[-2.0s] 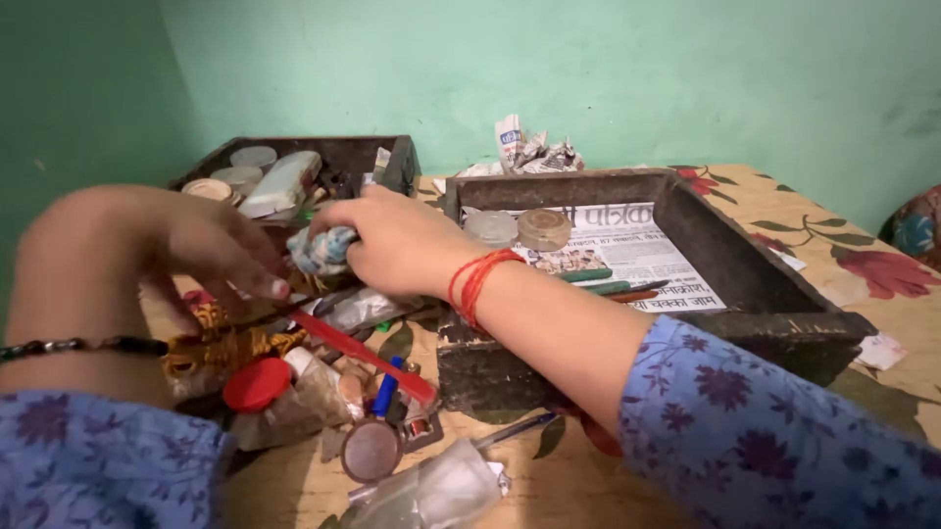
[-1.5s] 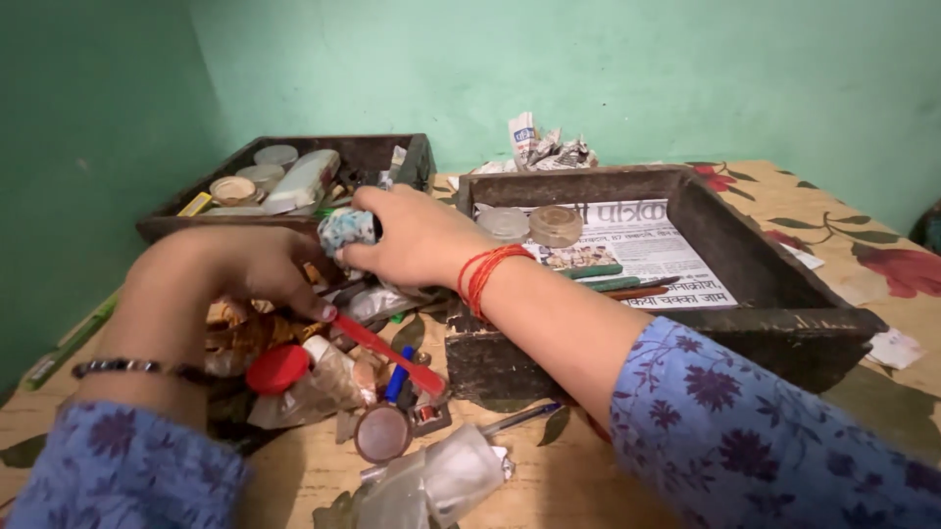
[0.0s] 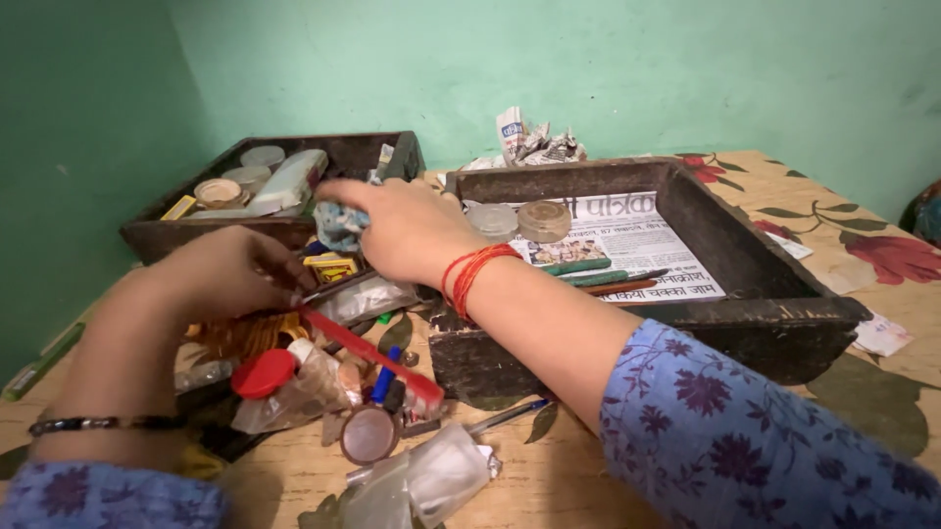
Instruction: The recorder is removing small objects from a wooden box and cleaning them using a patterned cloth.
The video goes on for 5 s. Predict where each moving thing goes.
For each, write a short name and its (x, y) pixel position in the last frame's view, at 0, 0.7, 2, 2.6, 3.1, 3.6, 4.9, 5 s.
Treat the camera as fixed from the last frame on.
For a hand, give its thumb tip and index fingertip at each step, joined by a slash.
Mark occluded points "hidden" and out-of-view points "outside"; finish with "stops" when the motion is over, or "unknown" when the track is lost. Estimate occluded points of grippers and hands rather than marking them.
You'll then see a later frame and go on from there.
blue and white patterned cloth: (340, 223) (349, 229) (357, 234) (347, 171) (393, 161) (431, 132) (386, 232) (390, 229)
thin straight metal rod: hidden hidden (240, 106) (372, 98) (412, 105) (333, 126) (327, 175) (341, 171)
left hand: (296, 304)/(304, 288) (271, 298)/(303, 288) (253, 117)/(282, 107) (332, 164)/(334, 144) (348, 177)/(360, 165) (316, 156)/(330, 158) (323, 157)/(336, 165) (337, 152)/(351, 162)
right hand: (378, 232)/(322, 189) (348, 250)/(367, 209) (366, 264)/(373, 209) (314, 146)/(364, 107) (392, 105)/(393, 103) (468, 71)/(439, 63) (370, 179)/(380, 158) (376, 168)/(399, 130)

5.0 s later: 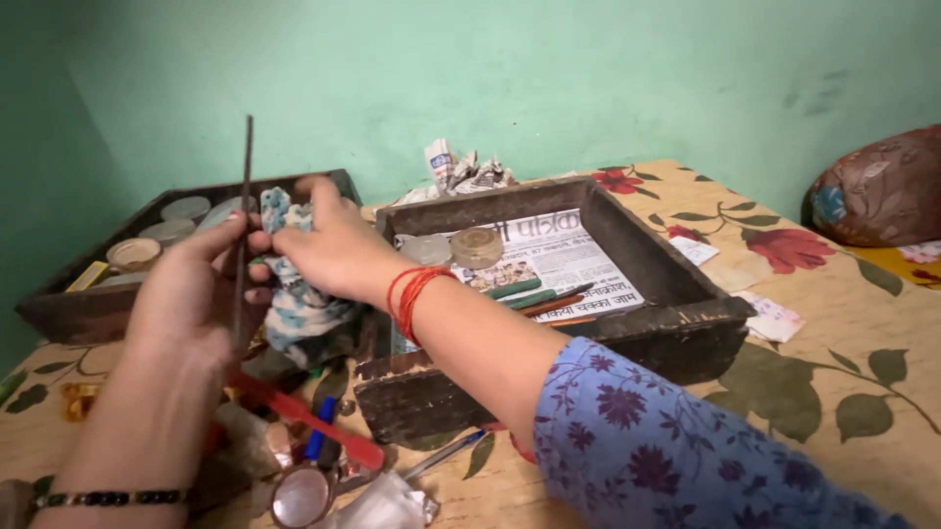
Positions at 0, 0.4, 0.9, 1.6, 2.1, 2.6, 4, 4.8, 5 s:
blue and white patterned cloth: (301, 287) (321, 286) (347, 202) (380, 201) (395, 207) (399, 211) (386, 212) stops
thin straight metal rod: (243, 235) (292, 173) (355, 126) (540, 178) hidden hidden (506, 206) (471, 273) (467, 274)
left hand: (236, 216)/(252, 225) (285, 216)/(292, 210) (353, 222)/(346, 190) (388, 213)/(358, 192) (399, 223)/(381, 192) (405, 222)/(391, 194) (393, 228)/(377, 199) (386, 225)/(367, 196) (386, 223)/(368, 196)
right hand: (277, 230)/(303, 187) (284, 180)/(274, 196) (354, 136)/(325, 148) (524, 166)/(533, 173) (574, 233)/(569, 228) (582, 264)/(580, 258) (519, 221)/(509, 210) (509, 259)/(487, 261) (513, 261)/(508, 258)

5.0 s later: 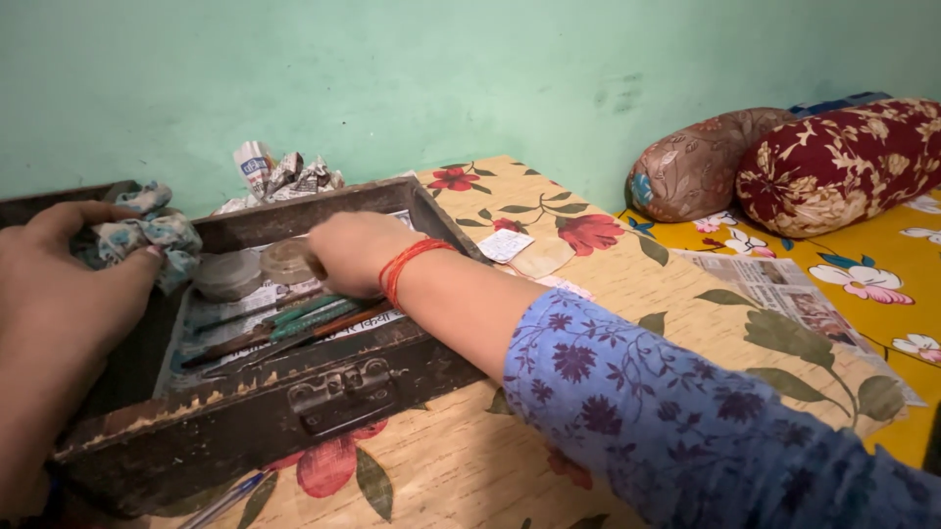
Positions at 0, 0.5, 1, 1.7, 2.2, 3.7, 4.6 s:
blue and white patterned cloth: (147, 235) (149, 236) (148, 236) (165, 230) (132, 211) outside outside
thin straight metal rod: (272, 301) (273, 300) (277, 294) (275, 292) hidden (372, 254) (372, 254)
red toothbrush: hidden hidden hidden hidden hidden outside (3, 517)
left hand: (155, 251)/(124, 219) (154, 251)/(125, 221) (154, 253)/(127, 221) (167, 257)/(137, 214) (154, 237)/(123, 198) outside outside
right hand: (333, 279)/(330, 276) (359, 279)/(320, 286) (359, 280)/(319, 284) (352, 266)/(333, 248) (166, 342)/(110, 190) (22, 374)/outside (28, 382)/outside

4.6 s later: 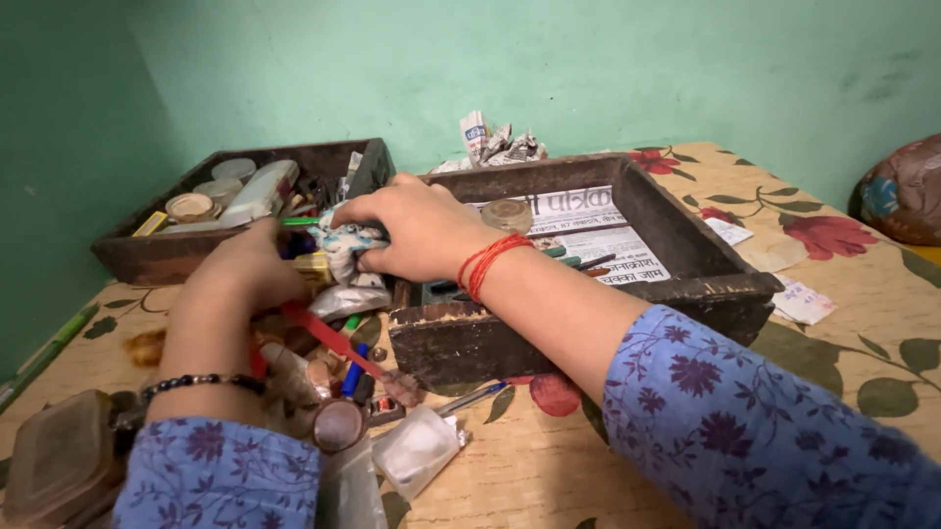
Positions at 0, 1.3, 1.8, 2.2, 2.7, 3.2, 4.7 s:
blue and white patterned cloth: (346, 242) (425, 103) (459, 92) (456, 101) (412, 106) (365, 170) (378, 163)
T-shaped metal tool: hidden (415, 69) (436, 85) (347, 76) (400, 78) (331, 128) (267, 113)
orange braided cord: (147, 348) (183, 332) stops
left hand: (296, 295)/(282, 242) (397, 145)/(383, 109) (393, 132)/(400, 161) (341, 109)/(358, 131) (393, 153)/(391, 145) (341, 113)/(354, 116) (277, 108)/(299, 110)
right hand: (365, 268)/(333, 224) (404, 109)/(436, 77) (472, 60)/(485, 64) (466, 69)/(474, 73) (396, 116)/(398, 104) (357, 195)/(351, 144) (385, 153)/(380, 125)

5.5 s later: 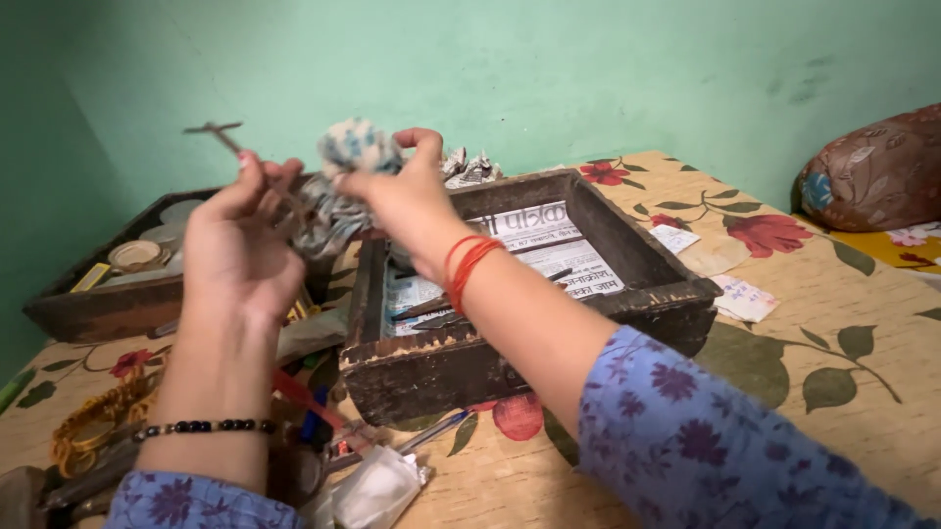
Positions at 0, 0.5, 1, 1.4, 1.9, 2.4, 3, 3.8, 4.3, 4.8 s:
blue and white patterned cloth: (341, 184) (315, 236) (346, 247) (389, 205) (386, 218) (410, 227) (449, 220) (459, 233) (452, 236) (452, 231)
T-shaped metal tool: (247, 159) (255, 171) (318, 168) (506, 170) (535, 226) (555, 228) (561, 237) (559, 251) (554, 253) hidden
left hand: (250, 157)/(265, 172) (268, 170)/(287, 176) (336, 181)/(343, 177) (411, 222)/(368, 172) (402, 228)/(373, 176) (420, 232)/(400, 181) (454, 231)/(443, 169) (463, 239)/(456, 185) (459, 240)/(439, 186) (448, 244)/(428, 189)
right hand: (340, 180)/(390, 143) (320, 176)/(319, 174) (355, 194)/(356, 188) (524, 170)/(524, 171) (562, 208)/(553, 211) (584, 193)/(577, 195) (581, 195)/(577, 198) (569, 243)/(563, 237) (565, 246)/(558, 241) (514, 199)/(506, 188)

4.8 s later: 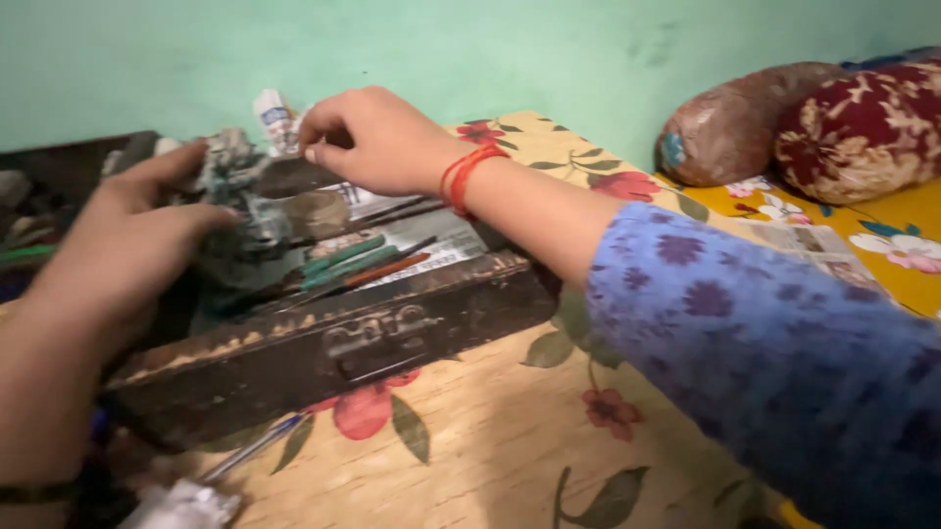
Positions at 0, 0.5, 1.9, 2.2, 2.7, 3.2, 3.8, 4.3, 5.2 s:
blue and white patterned cloth: (238, 198) (153, 159) outside outside outside outside outside outside (67, 186)
left hand: (229, 214)/(199, 147) (107, 155)/(127, 138) (6, 353)/outside (62, 339)/(53, 328) outside outside outside outside outside/(7, 204)
right hand: (309, 154)/(302, 142) (154, 214)/(96, 100) (17, 312)/outside (18, 315)/outside (29, 312)/outside (39, 311)/outside (39, 318)/outside (39, 310)/outside (79, 135)/(95, 102)

